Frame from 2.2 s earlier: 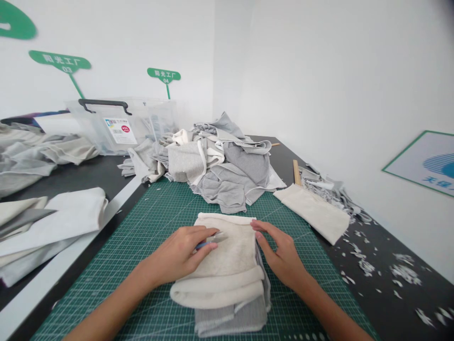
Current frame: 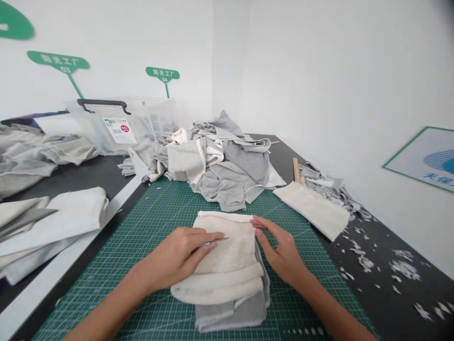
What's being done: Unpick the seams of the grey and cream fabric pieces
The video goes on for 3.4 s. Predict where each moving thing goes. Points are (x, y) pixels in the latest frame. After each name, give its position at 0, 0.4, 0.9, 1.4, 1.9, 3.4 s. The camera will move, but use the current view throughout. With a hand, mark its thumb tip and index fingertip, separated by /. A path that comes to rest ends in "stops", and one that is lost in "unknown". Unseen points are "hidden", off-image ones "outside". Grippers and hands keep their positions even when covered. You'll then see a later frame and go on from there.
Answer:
blue-handled thread snips: (214, 242) (210, 242) (213, 242) (217, 241) (212, 243) (181, 258)
left hand: (213, 245)/(225, 237) (214, 246)/(221, 237) (213, 248)/(220, 239) (216, 248)/(223, 239) (219, 248)/(223, 240) (180, 270)/(188, 248)
right hand: (258, 232)/(253, 218) (258, 232)/(253, 218) (257, 233)/(252, 219) (257, 233)/(252, 218) (257, 234)/(252, 219) (243, 328)/(238, 258)

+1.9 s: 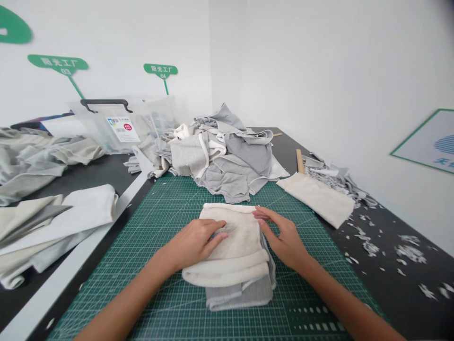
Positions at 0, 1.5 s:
blue-handled thread snips: (219, 231) (190, 244)
left hand: (226, 235)/(229, 229) (190, 255)/(197, 236)
right hand: (262, 222)/(257, 208) (251, 305)/(245, 243)

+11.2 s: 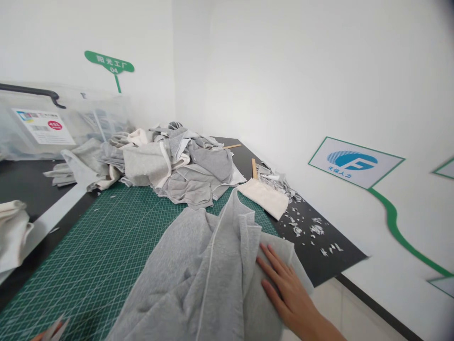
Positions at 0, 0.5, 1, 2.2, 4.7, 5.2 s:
blue-handled thread snips: hidden hidden (63, 238) (141, 220) (144, 215) (135, 208)
bunch of large grey fabric pieces: (209, 279) (180, 269) (174, 266) (177, 264) stops
right hand: (266, 284)/(258, 256) (225, 246)/(213, 233) (232, 216)/(225, 208) (202, 219)/(197, 216) unknown

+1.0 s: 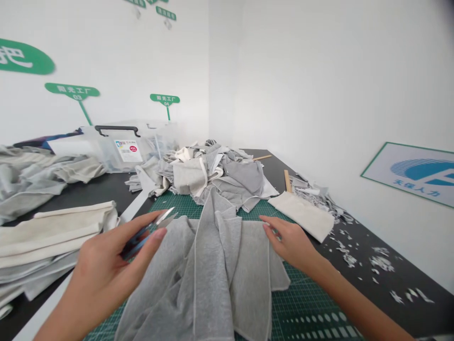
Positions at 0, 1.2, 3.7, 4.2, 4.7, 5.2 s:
blue-handled thread snips: (150, 230) (187, 224) (188, 220) (183, 213) (184, 222) (191, 225)
left hand: (172, 231)/(174, 213) (193, 224)/(198, 219) (191, 225)/(193, 213) (187, 217)/(190, 205) (190, 223)/(195, 216) (198, 227)/(206, 221)
right hand: (265, 230)/(258, 221) (235, 229)/(231, 226) unknown

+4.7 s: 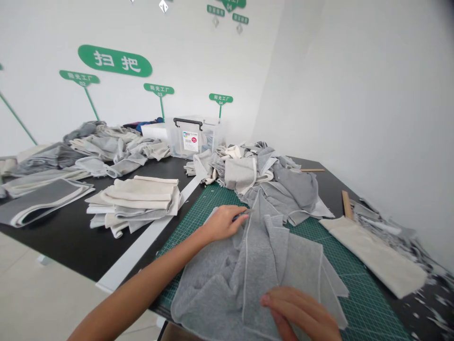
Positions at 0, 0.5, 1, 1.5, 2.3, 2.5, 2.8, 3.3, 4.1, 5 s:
blue-handled thread snips: (241, 215) (253, 220) (248, 226) (246, 225) (246, 229) (247, 229) (246, 225) (249, 234) (326, 279) (252, 226)
left hand: (248, 217)/(250, 212) (261, 224)/(265, 221) (252, 231)/(257, 224) (250, 229)/(255, 224) (250, 233)/(257, 226) (249, 234)/(256, 227) (248, 230)/(254, 224) (252, 240)/(260, 229) (328, 288)/(320, 276) (258, 232)/(261, 227)
right hand: (283, 305)/(270, 299) (309, 238)/(303, 232) (298, 241)/(292, 237) (297, 241)/(291, 236) (298, 240)/(292, 236) (298, 240)/(292, 235) (299, 240)/(292, 235) (299, 239)/(294, 233) (333, 227)/(328, 221) (315, 233)/(310, 225)

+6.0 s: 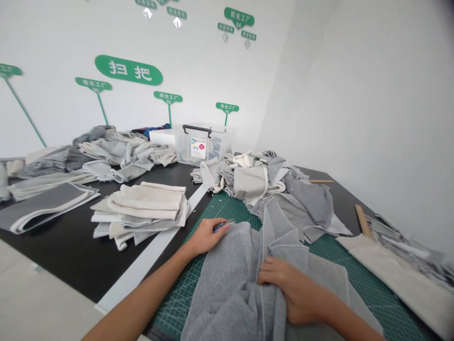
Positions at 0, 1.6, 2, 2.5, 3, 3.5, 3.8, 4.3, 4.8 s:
blue-handled thread snips: (222, 225) (220, 225) (220, 224) (220, 225) (224, 227) (226, 230) (222, 229) (240, 240) (286, 295)
bunch of large grey fabric pieces: (266, 284) hidden hidden hidden (123, 168) (137, 202) (141, 198) stops
small folded grey fabric piece: hidden (272, 292) (272, 292) (272, 292) (272, 292) (272, 292) (272, 292) (272, 292) (287, 297)
left hand: (229, 226)/(231, 224) (226, 226)/(227, 224) (226, 224)/(228, 224) (225, 227)/(225, 229) (226, 231)/(227, 230) (226, 234)/(229, 226) (224, 232)/(224, 231) (248, 243)/(250, 248) (298, 302)/(298, 305)

